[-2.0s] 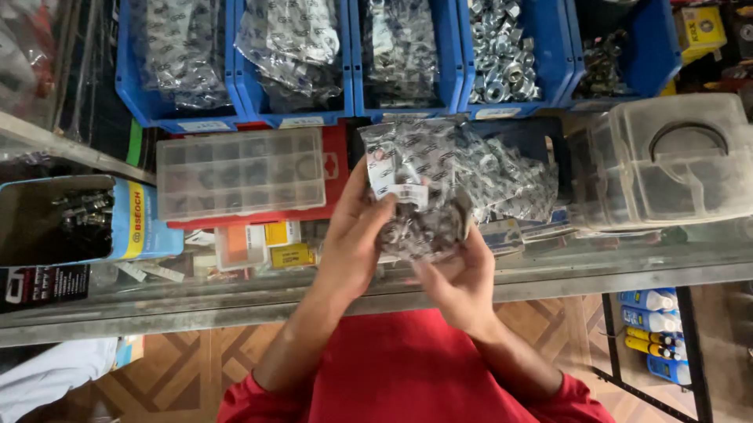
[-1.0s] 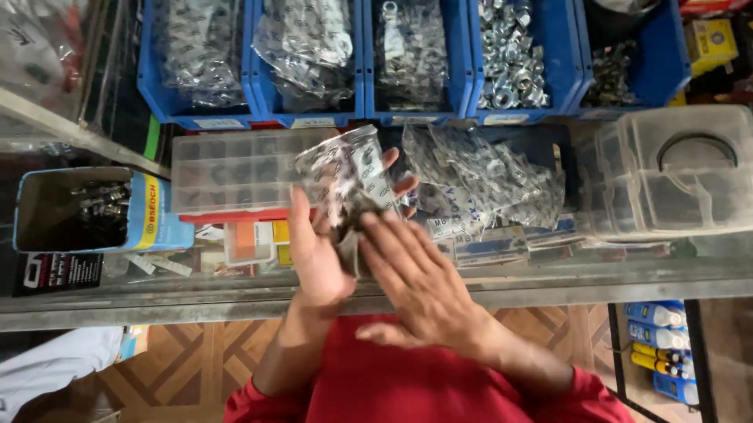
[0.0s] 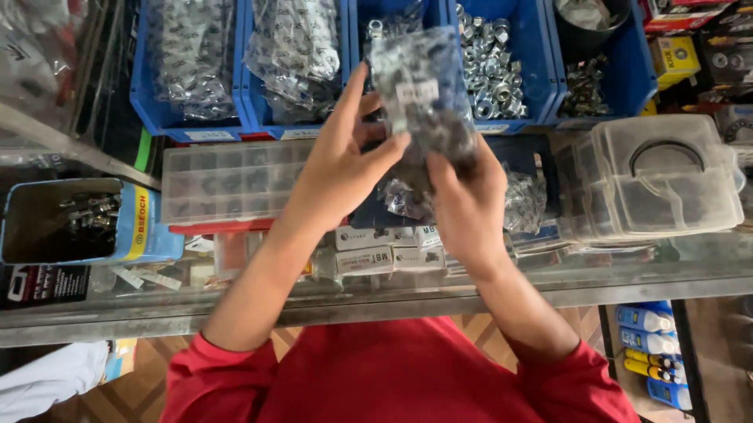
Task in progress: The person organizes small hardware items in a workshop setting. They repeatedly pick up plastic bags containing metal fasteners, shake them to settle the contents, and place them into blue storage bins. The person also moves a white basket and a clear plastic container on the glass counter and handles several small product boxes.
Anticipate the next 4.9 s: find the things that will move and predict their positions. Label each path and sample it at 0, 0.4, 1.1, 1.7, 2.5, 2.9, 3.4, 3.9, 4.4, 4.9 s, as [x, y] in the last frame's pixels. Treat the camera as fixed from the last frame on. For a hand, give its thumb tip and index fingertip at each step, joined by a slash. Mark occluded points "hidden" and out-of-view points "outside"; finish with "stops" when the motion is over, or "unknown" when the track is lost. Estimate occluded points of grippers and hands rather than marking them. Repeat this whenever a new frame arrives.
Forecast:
clear fastener bag with white label: [420, 96] [401, 51] [392, 77] stops
clear fastener bag with small sticker: hidden hidden hidden hidden [400, 180] [389, 213] [388, 268] [411, 254] [381, 252] [366, 267]
dark wiping rag: [453, 141] [404, 102] [514, 169] [455, 162] [474, 187] [468, 190] [461, 202] [459, 269] [431, 278] [354, 313]
pile of clear fastener bags: [506, 197] [506, 197] [506, 197] [427, 179] [444, 162] [451, 168] [445, 183] [467, 188] stops
left hand: [412, 147]/[364, 63] [381, 67]/[377, 44] [375, 95]/[351, 79] [389, 219]/[374, 182] [416, 183]/[394, 175] [373, 213]/[367, 197] [379, 256]/[374, 254] [401, 249]/[414, 234] [382, 258]/[380, 254] [338, 260]/[369, 243]
right hand: [433, 159]/[432, 133] [403, 87]/[396, 84] [528, 213]/[525, 205] [419, 221]/[443, 154] [447, 183]/[459, 170] [442, 193]/[457, 182] [430, 229]/[448, 179] [432, 294]/[434, 266] [418, 276]/[415, 270] [356, 349]/[355, 306]

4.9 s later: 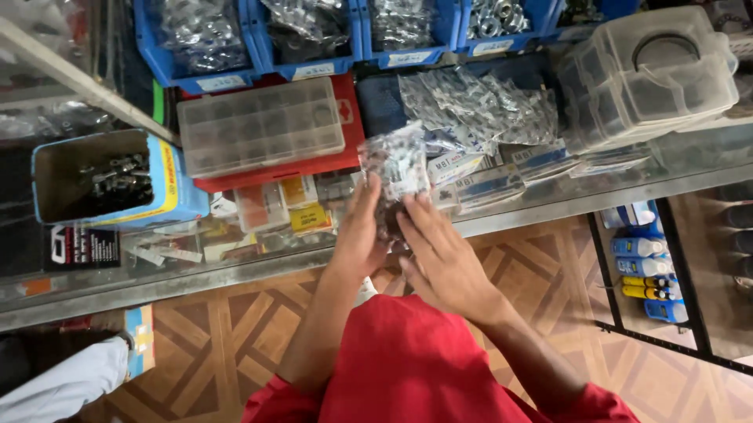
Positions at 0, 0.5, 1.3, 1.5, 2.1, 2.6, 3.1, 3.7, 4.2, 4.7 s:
clear fastener bag with small sticker: [397, 182] [417, 176] [478, 141] [455, 152] [476, 159] [452, 156] [418, 180] [415, 178] [380, 170] [383, 185]
dark wiping rag: [395, 221] [425, 199] [464, 164] [464, 196] [521, 166] [478, 181] [422, 200] [436, 155] [414, 229] [448, 221]
left hand: [368, 180]/[389, 170] [411, 159]/[394, 160] [458, 159]/[457, 133] [409, 147]/[454, 141] [472, 217]/[475, 166] [503, 172]/[429, 122] [416, 219]/[400, 178] [400, 188]/[416, 191] [333, 141]/[386, 120] [412, 169]/[362, 133]
right hand: [401, 256]/[397, 213] [439, 232]/[427, 175] [481, 257]/[452, 175] [496, 261]/[469, 193] [512, 203]/[523, 148] [475, 209]/[466, 153] [409, 232]/[401, 137] [416, 214]/[439, 123] [428, 246]/[406, 218] [447, 251]/[441, 208]

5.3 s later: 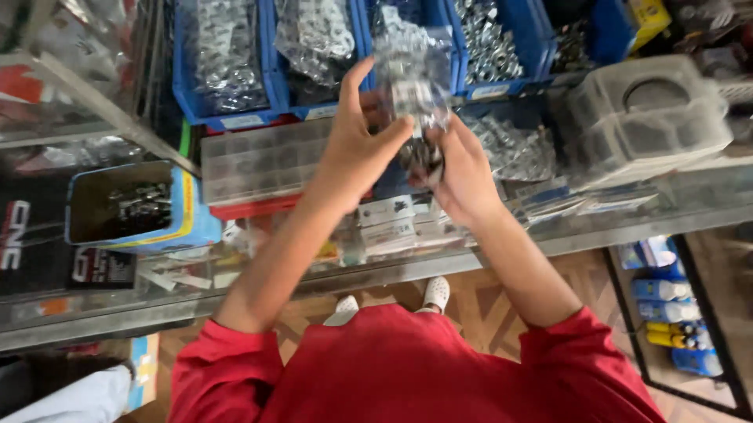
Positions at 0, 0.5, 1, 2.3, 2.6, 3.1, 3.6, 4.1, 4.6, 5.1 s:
clear fastener bag with small sticker: [413, 85] [413, 8] outside [421, 3] outside [438, 8] [427, 27] stops
blue-printed fastener bag: hidden hidden hidden hidden hidden hidden [426, 161] [416, 158] [401, 171] [419, 164]
dark wiping rag: [424, 155] [419, 73] [422, 60] hidden hidden hidden hidden [464, 137] [447, 157] [454, 175]
pile of clear fastener bags: [508, 150] [508, 150] [508, 150] [508, 150] [508, 150] [508, 150] [454, 135] [445, 130] [492, 133] [492, 133]
left hand: [412, 127]/[376, 61] [411, 65]/[386, 39] [390, 51]/[384, 41] [415, 121]/[407, 102] [406, 146]/[396, 128] [408, 154]/[398, 133] [440, 181]/[406, 138] [416, 174]/[391, 147] [386, 171]/[383, 149] [432, 186]/[422, 162]
right hand: [446, 126]/[428, 117] [432, 43]/[422, 59] [424, 72]/[409, 68] [405, 70]/[424, 18] [405, 49]/[391, 20] [436, 37]/[441, 8] [445, 175]/[435, 114] [451, 156]/[440, 123] [441, 190]/[427, 140] [441, 184]/[439, 182]

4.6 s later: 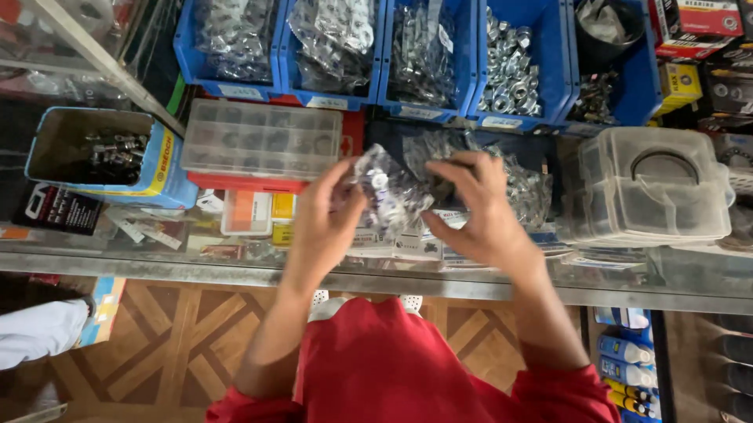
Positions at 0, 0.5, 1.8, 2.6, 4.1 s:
blue-printed fastener bag: [388, 192] [409, 188] [406, 223] [420, 226] [383, 201]
dark wiping rag: [442, 186] [444, 208] [439, 190] [405, 217] [415, 240]
left hand: [372, 189]/[375, 163] [415, 218]/[413, 187] [400, 247]/[403, 205] [403, 264]/[419, 217] [369, 218]/[377, 214]
right hand: [428, 218]/[424, 164] [428, 214]/[426, 212] [438, 207]/[439, 191] [405, 223]/[410, 212] [414, 259]/[411, 245]

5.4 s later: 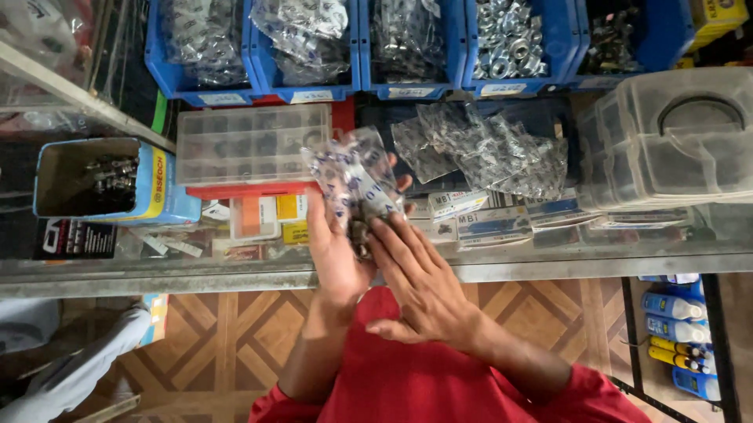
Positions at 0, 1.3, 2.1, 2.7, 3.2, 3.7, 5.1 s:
blue-printed fastener bag: [355, 186] [392, 199] [439, 56] [432, 36] [431, 20] stops
small grey-printed fastener bag: hidden hidden [442, 146] [442, 146] [442, 146] [416, 141] [389, 177]
dark wiping rag: [362, 229] [404, 218] [471, 221] [469, 234] [523, 222] [477, 145] [390, 199]
left hand: [300, 186]/[360, 152] [390, 234]/[387, 204] [428, 69]/[428, 32] outside [441, 83]/[411, 63] [420, 151]/[395, 125] [389, 182]/[404, 175]
right hand: [366, 337]/[370, 236] [396, 281]/[409, 183] [502, 233]/[493, 215] [494, 238]/[480, 228] [518, 219]/[512, 208] [463, 147]/[465, 139] [400, 245]/[394, 201]

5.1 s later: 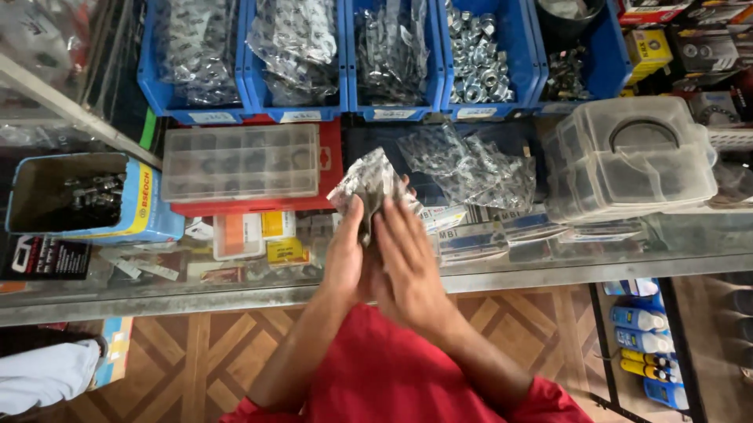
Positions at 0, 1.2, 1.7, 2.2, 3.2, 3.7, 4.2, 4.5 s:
small grey-printed fastener bag: [371, 192] [385, 208] [368, 205] [373, 220] [364, 231] [383, 210] [372, 207] [398, 162]
dark wiping rag: [372, 211] [362, 201] [399, 209] [423, 226] [392, 188] [366, 192] [386, 212] [422, 211]
left hand: [370, 196]/[385, 190] [343, 207]/[387, 197] [375, 210]/[374, 204] [376, 209]/[377, 219] [306, 223]/[378, 181] [338, 206]/[397, 173] [349, 176]/[371, 163] [403, 196]/[367, 151]
right hand: [383, 256]/[376, 213] [378, 221]/[373, 208] [405, 221]/[402, 216] [410, 233]/[402, 221] [364, 286]/[383, 198] [362, 291]/[369, 206] [376, 253]/[383, 208] [419, 202]/[411, 190]

